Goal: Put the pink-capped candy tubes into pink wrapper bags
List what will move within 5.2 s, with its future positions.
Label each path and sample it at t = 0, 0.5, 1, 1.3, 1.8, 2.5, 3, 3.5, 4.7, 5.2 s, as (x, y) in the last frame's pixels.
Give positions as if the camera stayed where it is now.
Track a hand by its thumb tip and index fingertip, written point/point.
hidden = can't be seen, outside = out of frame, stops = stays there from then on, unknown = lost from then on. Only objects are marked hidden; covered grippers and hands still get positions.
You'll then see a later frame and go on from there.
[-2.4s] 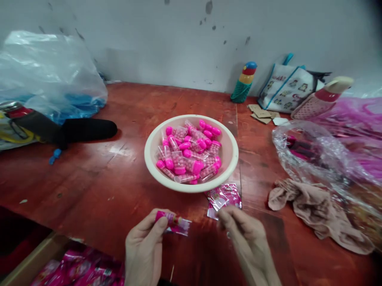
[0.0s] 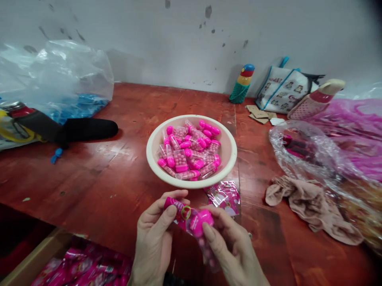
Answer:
pink printed wrapper bag: (181, 214) (186, 203) (191, 206) (197, 206) (197, 203) (189, 196) (203, 204) (207, 210) hidden hidden
pink-capped clear candy tube: (208, 238) (208, 233) (211, 232) (214, 234) (211, 234) (204, 223) (210, 224) (213, 221) hidden hidden
left hand: (178, 204)/(178, 200) (190, 209)/(180, 189) (194, 209)/(193, 206) (197, 209)/(196, 205) (206, 210)/(201, 198) (199, 204)/(201, 200) (216, 215)/(220, 215) (211, 209)/(218, 206) unknown
right hand: (206, 225)/(199, 212) (204, 225)/(202, 210) (203, 228)/(208, 208) (207, 226)/(217, 202) (203, 248)/(224, 199) (206, 240)/(205, 219) (208, 241)/(207, 231) (210, 231)/(208, 236) (259, 212)/(261, 199) (287, 200)/(281, 208)

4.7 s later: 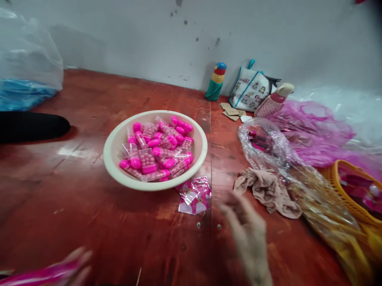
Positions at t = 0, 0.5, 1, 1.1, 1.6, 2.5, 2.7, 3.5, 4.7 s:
crumpled beige cloth: (267, 191) (267, 194) (256, 209) (255, 209) (257, 198) stops
pink printed wrapper bag: hidden hidden hidden hidden hidden (193, 192) (193, 194) (193, 210) (178, 217)
right hand: (224, 207)/(228, 193) (249, 191)/(246, 199) (254, 204)/(248, 201) (268, 198)/(261, 193) (225, 212)/(222, 201) (200, 195)/(203, 184) (200, 200)/(201, 191) (211, 212)/(203, 216) (189, 213)/(187, 227)

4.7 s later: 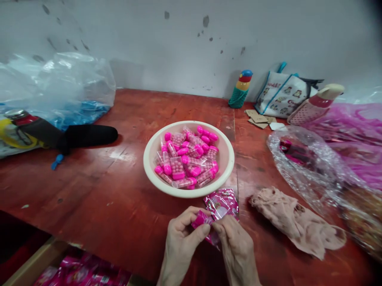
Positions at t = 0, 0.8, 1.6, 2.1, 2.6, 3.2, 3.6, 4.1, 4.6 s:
pink printed wrapper bag: (207, 226) (149, 206) (154, 204) (160, 202) (170, 205) (177, 209) (177, 207) (180, 205) (182, 205)
pink-capped clear candy tube: hidden (195, 164) (183, 206) (196, 212) (204, 212) (200, 227) (203, 229) (207, 229) (207, 229)
left hand: (210, 225)/(211, 228) (143, 202)/(141, 200) (149, 201)/(149, 198) (157, 199)/(158, 197) (166, 199)/(165, 197) (173, 202)/(173, 196) (187, 209)/(166, 187) (190, 212)/(186, 200) (197, 213)/(188, 193)
right hand: (217, 224)/(214, 238) (190, 164)/(194, 164) (193, 210)/(184, 190) (200, 221)/(199, 199) (206, 219)/(207, 198) (205, 236)/(202, 214) (205, 241)/(208, 220) (210, 242)/(214, 227) (204, 238)/(209, 222)

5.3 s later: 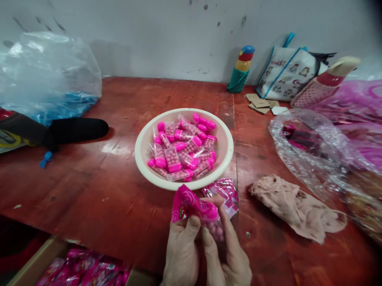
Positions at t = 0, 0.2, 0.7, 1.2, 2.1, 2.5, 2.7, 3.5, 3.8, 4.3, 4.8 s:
pink printed wrapper bag: (188, 204) (181, 205) (195, 199) (204, 195) (215, 199) (227, 197) (226, 195) (229, 202) (224, 201) (219, 196) (216, 197)
pink-capped clear candy tube: (212, 225) (205, 226) (198, 229) (201, 229) (207, 230) (210, 222) (210, 220) (210, 221) (214, 223) (216, 219) (227, 224)
left hand: (198, 213)/(206, 202) (192, 208)/(206, 202) (195, 210)/(202, 212) (200, 205)/(202, 205) (208, 207)/(205, 206) (214, 213)/(212, 202) (217, 215)/(214, 203) (217, 214)/(208, 199) (211, 206)/(211, 201) (207, 200)/(211, 202) (217, 213)/(223, 207)
right hand: (207, 230)/(222, 207) (203, 235)/(218, 207) (206, 224)/(210, 201) (204, 223)/(208, 206) (207, 216)/(206, 217) (218, 214)/(213, 213) (219, 210)/(215, 206) (219, 217)/(212, 213) (216, 218)/(214, 210) (213, 224)/(206, 219) (225, 235)/(219, 222)

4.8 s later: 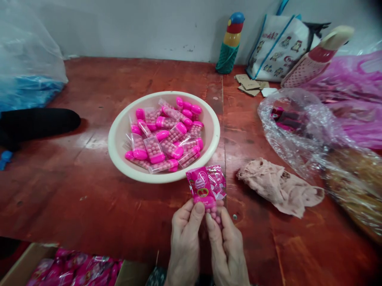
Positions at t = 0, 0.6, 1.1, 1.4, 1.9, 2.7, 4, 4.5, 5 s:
pink printed wrapper bag: (201, 186) (200, 189) (192, 193) (195, 196) (198, 191) (196, 193) (218, 194) (218, 210) (228, 212)
pink-capped clear candy tube: (211, 212) (210, 213) (204, 214) (210, 218) (209, 211) (208, 211) (208, 228) (204, 240) (216, 244)
left hand: (201, 202)/(208, 196) (201, 202)/(212, 197) (195, 192)/(200, 193) (198, 197)/(202, 200) (201, 194)/(205, 200) (198, 191)/(201, 192) (219, 191)/(220, 201) (219, 203)/(221, 208) (230, 206)/(233, 218)
right hand: (209, 224)/(205, 211) (209, 224)/(211, 205) (205, 222)/(199, 226) (203, 221)/(199, 212) (203, 218)/(200, 202) (199, 218)/(195, 199) (203, 237)/(199, 233) (198, 249)/(190, 241) (205, 255)/(200, 241)

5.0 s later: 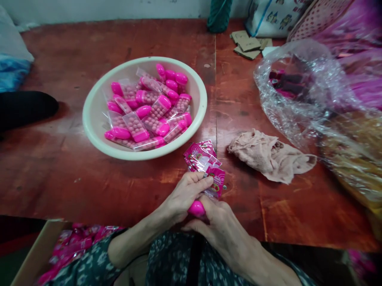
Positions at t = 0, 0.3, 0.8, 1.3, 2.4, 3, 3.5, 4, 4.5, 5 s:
pink printed wrapper bag: (214, 183) (216, 182) (212, 200) (199, 179) (194, 190) (189, 180) (192, 184) (185, 174) (193, 178) (195, 179)
pink-capped clear candy tube: (199, 211) (202, 213) (197, 240) (230, 183) (232, 187) (232, 187) (232, 187) (227, 183) (214, 180) (217, 184)
left hand: (215, 177)/(218, 188) (217, 177)/(217, 188) (213, 197)/(216, 207) (198, 170)/(205, 171) (187, 181)/(184, 193) (182, 174)/(181, 182) (190, 172)/(194, 174) (179, 167)/(183, 167) (189, 170)/(191, 169) (192, 169)/(197, 167)
right hand: (192, 220)/(187, 209) (203, 215)/(195, 219) (208, 234)/(196, 231) (216, 186)/(219, 178) (211, 186)/(202, 187) (199, 191)/(200, 187) (199, 195)/(198, 200) (222, 186)/(230, 177) (208, 185)/(211, 184) (206, 192)/(208, 180)

